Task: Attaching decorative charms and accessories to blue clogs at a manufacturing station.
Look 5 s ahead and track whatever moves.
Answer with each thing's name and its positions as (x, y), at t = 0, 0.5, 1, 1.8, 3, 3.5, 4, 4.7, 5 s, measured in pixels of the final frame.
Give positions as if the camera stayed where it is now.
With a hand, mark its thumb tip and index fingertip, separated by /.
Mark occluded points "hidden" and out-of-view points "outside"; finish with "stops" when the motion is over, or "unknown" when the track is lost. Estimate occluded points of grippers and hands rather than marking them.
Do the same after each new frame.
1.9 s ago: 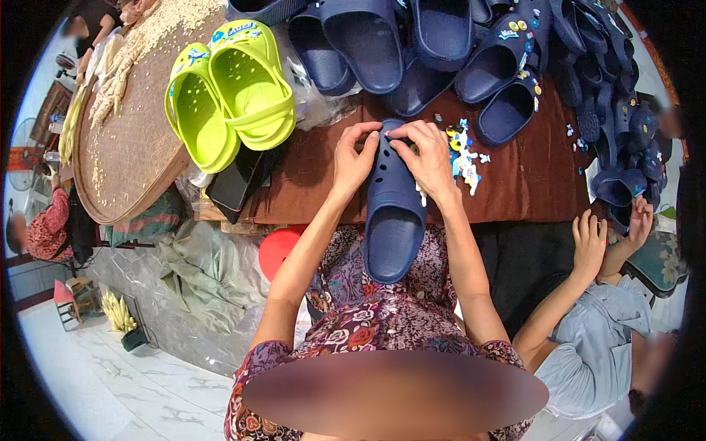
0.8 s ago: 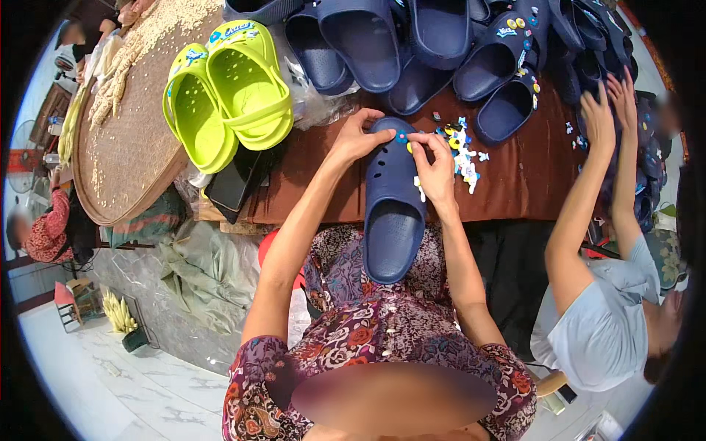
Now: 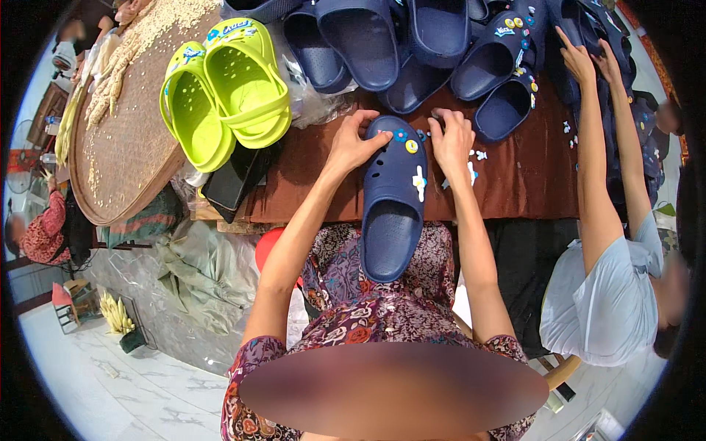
left hand: (389, 136)/(375, 116) (357, 136)/(356, 127) (374, 142)/(374, 139) (385, 145)/(369, 131) unknown
right hand: (432, 120)/(436, 113) (424, 125)/(424, 117) (392, 152)/(388, 143) (402, 147)/(397, 137) (424, 174)/(421, 164) (424, 135)/(428, 127) (423, 138)/(429, 134) (382, 168)/(384, 161) (406, 172)/(405, 165)

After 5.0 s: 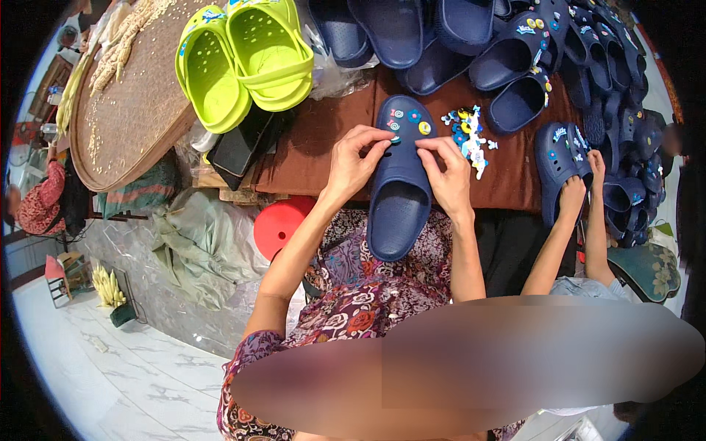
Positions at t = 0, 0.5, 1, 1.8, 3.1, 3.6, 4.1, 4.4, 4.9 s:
left hand: (386, 143)/(389, 134) (380, 147)/(386, 138) (374, 152)/(388, 141) (388, 146)/(388, 135) (377, 149)/(381, 139) (383, 158)/(384, 145) (378, 162)/(386, 151) (375, 172)/(383, 151) (377, 179)/(379, 150)
right hand: (420, 153)/(419, 145) (407, 155)/(404, 140) (425, 160)/(423, 151) (438, 158)/(436, 151) (403, 144)/(403, 139) (404, 149)/(404, 143) (414, 162)/(413, 157) (427, 163)/(426, 156) (431, 171)/(437, 156)

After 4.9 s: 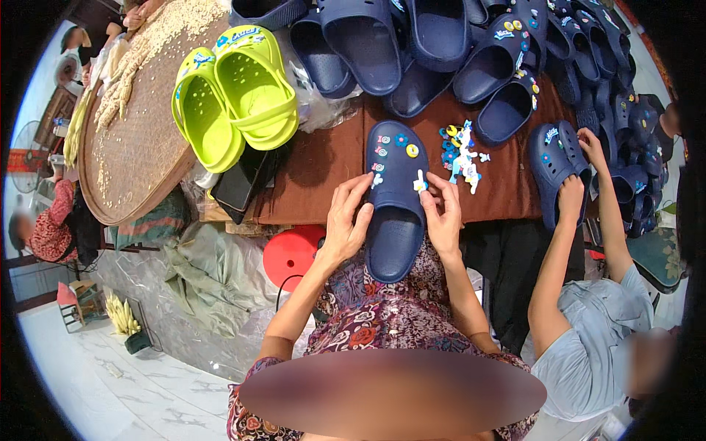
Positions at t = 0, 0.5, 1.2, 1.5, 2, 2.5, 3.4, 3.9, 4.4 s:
navy clog with flower and letter charms: (395, 201) (402, 205) (393, 210) (378, 178) (420, 123) (416, 86) (373, 27) (362, 10) (356, 15)
navy clog: (362, 39) (362, 39) (362, 39) (362, 39) (362, 39) (348, 16) (354, 162) (366, 172) (371, 177)
left hand: (371, 206)/(370, 177) (383, 218)/(361, 177) (366, 221)/(357, 194) (351, 201)/(343, 167) (351, 129)/(354, 110) (375, 82)/(373, 88) (341, 221)/(337, 215) (354, 229)/(349, 226) (358, 231)/(341, 231)
right hand: (424, 192)/(429, 176) (416, 192)/(420, 180) (423, 212)/(429, 196) (411, 235)/(416, 208) (434, 232)/(434, 194) (442, 208)/(439, 167) (417, 109)/(411, 96) (386, 63)/(389, 59) (397, 70)/(394, 69)

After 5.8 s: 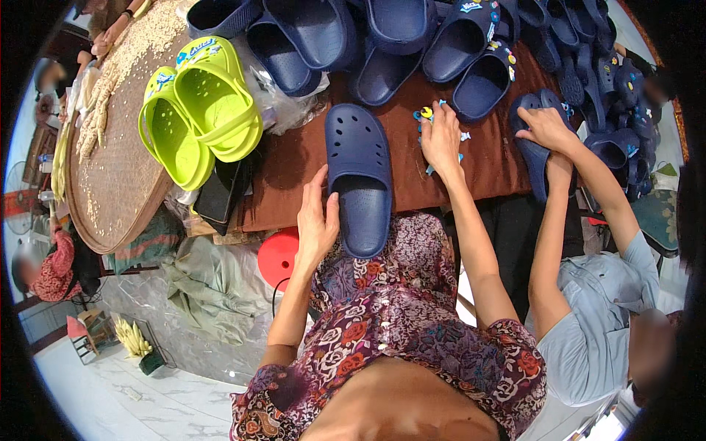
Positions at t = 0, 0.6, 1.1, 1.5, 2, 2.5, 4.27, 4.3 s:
small white bow charm: hidden hidden (429, 135) (385, 158) (379, 158) stops
left hand: (333, 195)/(323, 167) (332, 195)/(322, 167) (349, 207)/(342, 187) (376, 188)/(377, 175) (361, 183)/(364, 157) (365, 178)/(376, 155) (357, 181)/(356, 156) (353, 183)/(349, 156)
right hand: (425, 120)/(436, 104) (456, 141)/(458, 124) (432, 145)/(428, 134) (392, 166)/(388, 153) (389, 164)/(385, 156) (388, 165)/(386, 157) (391, 180)/(396, 163) (400, 177)/(403, 163)

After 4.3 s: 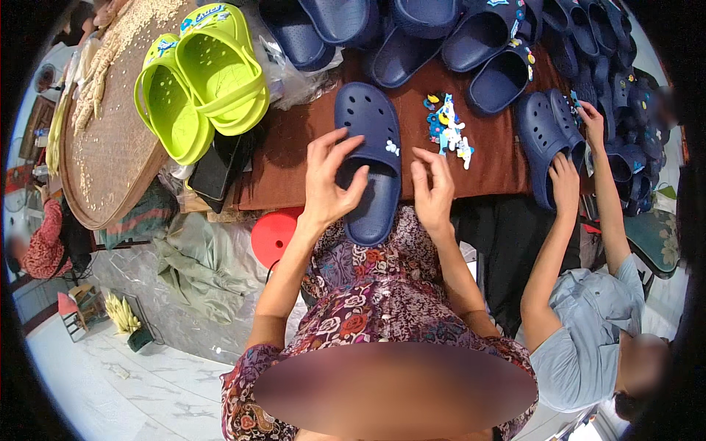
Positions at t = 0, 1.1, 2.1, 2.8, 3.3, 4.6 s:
blue and white Alice banner charm: hidden (365, 115) (354, 96) stops
left hand: (360, 167)/(359, 138) (338, 126)/(338, 112) (347, 96)/(341, 91) (354, 95)/(342, 85) (353, 96)/(342, 86) (339, 112)/(332, 100)
right hand: (409, 164)/(414, 151) (384, 118)/(377, 112) (358, 94)/(369, 84) (361, 96)/(373, 85) (363, 98)/(372, 85) (414, 101)/(415, 92)

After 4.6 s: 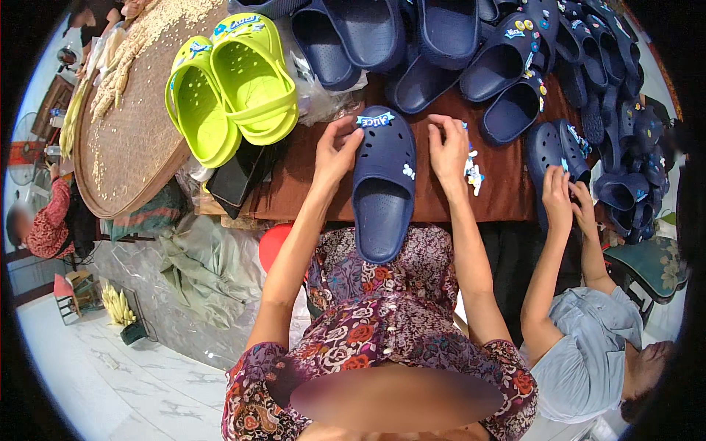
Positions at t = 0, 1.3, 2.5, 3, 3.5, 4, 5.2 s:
round yellow charm: hidden (392, 132) (375, 131) stops
left hand: (360, 132)/(353, 120) (357, 143)/(357, 130) (367, 133)/(366, 128) (369, 127)/(352, 121) (374, 129)/(358, 118) (368, 129)/(358, 120) (366, 139)/(357, 126)
right hand: (430, 127)/(432, 118) (395, 132)/(396, 126) (374, 136)/(378, 126) (374, 138)/(379, 128) (382, 141)/(385, 127) (378, 140)/(383, 127) (374, 139)/(385, 130)

